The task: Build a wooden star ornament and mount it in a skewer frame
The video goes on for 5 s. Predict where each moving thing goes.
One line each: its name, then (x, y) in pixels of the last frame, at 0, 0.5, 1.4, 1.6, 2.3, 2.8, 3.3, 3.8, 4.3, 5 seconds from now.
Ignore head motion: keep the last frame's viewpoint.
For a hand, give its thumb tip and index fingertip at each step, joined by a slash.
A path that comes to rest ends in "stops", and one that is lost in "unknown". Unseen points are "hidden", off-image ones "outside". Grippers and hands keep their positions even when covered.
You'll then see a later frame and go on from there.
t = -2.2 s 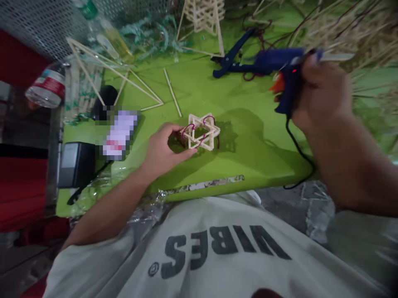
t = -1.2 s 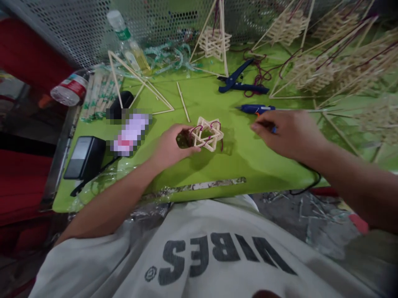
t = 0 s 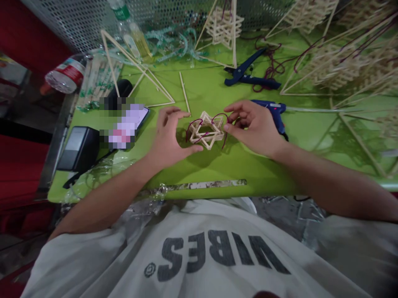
left hand: (201, 148)/(189, 116) (190, 143)/(191, 118) (194, 147)/(189, 117) (188, 147)/(190, 115) (194, 154)/(186, 144) (186, 146)/(183, 148) (191, 133)/(183, 135) (200, 154)/(193, 134) (198, 167)/(222, 143) (198, 170)/(218, 154)
right hand: (220, 128)/(224, 114) (226, 127)/(223, 116) (242, 125)/(226, 129) (238, 127)/(226, 128) (233, 126)/(225, 128) (232, 126)/(224, 128) (232, 120)/(222, 122) (223, 140)/(212, 139) (205, 185)/(199, 176) (206, 143)/(198, 145)

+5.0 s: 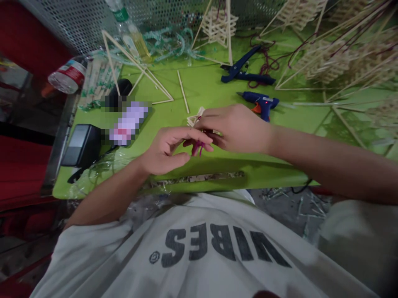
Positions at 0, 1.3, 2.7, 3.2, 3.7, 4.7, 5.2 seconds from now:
wooden star ornament with purple strings: (198, 121) (205, 128) (213, 119) (204, 127) (195, 135) (203, 133) (203, 133)
left hand: (197, 160)/(215, 143) (149, 109)/(151, 101) unknown
right hand: (204, 137)/(196, 139) (204, 100)/(201, 108) (191, 154)/(188, 162) (187, 144)/(182, 155) (192, 149)/(190, 156) (200, 107)/(204, 110) (197, 102)/(207, 109)

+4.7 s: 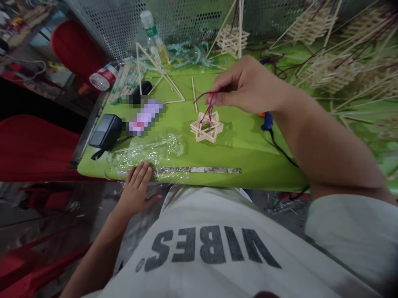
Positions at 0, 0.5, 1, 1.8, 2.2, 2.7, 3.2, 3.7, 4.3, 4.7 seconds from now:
left hand: (159, 191)/(152, 168) (162, 134)/(160, 112) (193, 88)/(183, 96) (191, 69)/(194, 79) (216, 109)/(212, 106) (225, 99)/(207, 106) (224, 82)/(206, 96) (223, 75)/(214, 83) (215, 61)/(208, 69) (161, 68)/(173, 55)
right hand: (206, 105)/(209, 107) (203, 100)/(212, 107) (201, 101)/(214, 107) (206, 97)/(214, 103) (215, 87)/(218, 90) (221, 54)/(221, 54) unknown

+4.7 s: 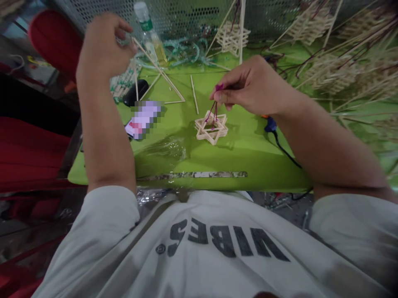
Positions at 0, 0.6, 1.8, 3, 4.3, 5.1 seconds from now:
wooden star ornament with purple strings: (211, 127) (211, 127) (222, 123) (225, 112) (227, 126) (228, 124)
pyramid frame of skewers: (155, 77) (155, 75) (192, 75) (221, 103) (227, 120) (226, 119)
left hand: (164, 65)/(173, 51) (152, 38)/(141, 43) (175, 43)/(181, 24) (210, 56)/(219, 63) (227, 83)/(242, 82) (222, 101)/(226, 101)
right hand: (210, 99)/(212, 102) (210, 102)/(214, 102) (230, 87)/(224, 89) (239, 65)/(234, 71) (248, 97)/(236, 101) (249, 89)/(241, 91)

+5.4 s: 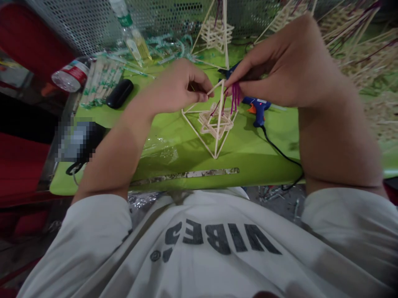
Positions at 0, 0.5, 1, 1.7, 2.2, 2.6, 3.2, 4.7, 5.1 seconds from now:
left hand: (206, 100)/(212, 99) (209, 104)/(212, 101) (210, 94)/(212, 95) (211, 114)/(216, 108) (216, 113)/(223, 100) (212, 105)/(220, 91) (208, 64)/(214, 93) (207, 51)/(206, 79) (218, 45)/(224, 71)
right hand: (232, 92)/(226, 90) (236, 95)/(233, 94) (233, 95)/(229, 97) (236, 100)/(231, 98) (231, 100)/(232, 96) (232, 102)/(231, 98) (233, 97)/(231, 95) (247, 101)/(241, 103) (250, 95)/(244, 98)

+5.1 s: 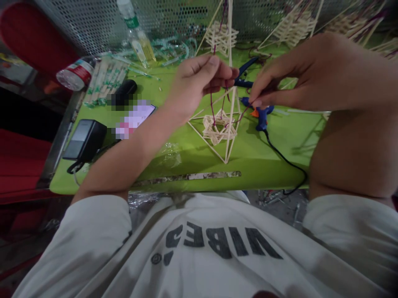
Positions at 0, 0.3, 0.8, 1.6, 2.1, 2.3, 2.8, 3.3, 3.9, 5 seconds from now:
left hand: (225, 49)/(230, 75) (241, 54)/(243, 72) (240, 60)/(254, 63) (245, 60)/(243, 81) (255, 69)/(239, 93) (255, 72)/(237, 91) (236, 79)/(236, 82) (259, 61)/(248, 62) (258, 63)/(253, 59) (239, 105)/(226, 96)
right hand: (256, 100)/(249, 102) (248, 91)/(249, 90) (244, 84)/(227, 86) (244, 83)/(236, 87) (249, 84)/(238, 86) (251, 83)/(238, 86) (230, 100)/(240, 72) (231, 92)/(231, 84) (223, 99)/(238, 99) (240, 89)/(228, 89)

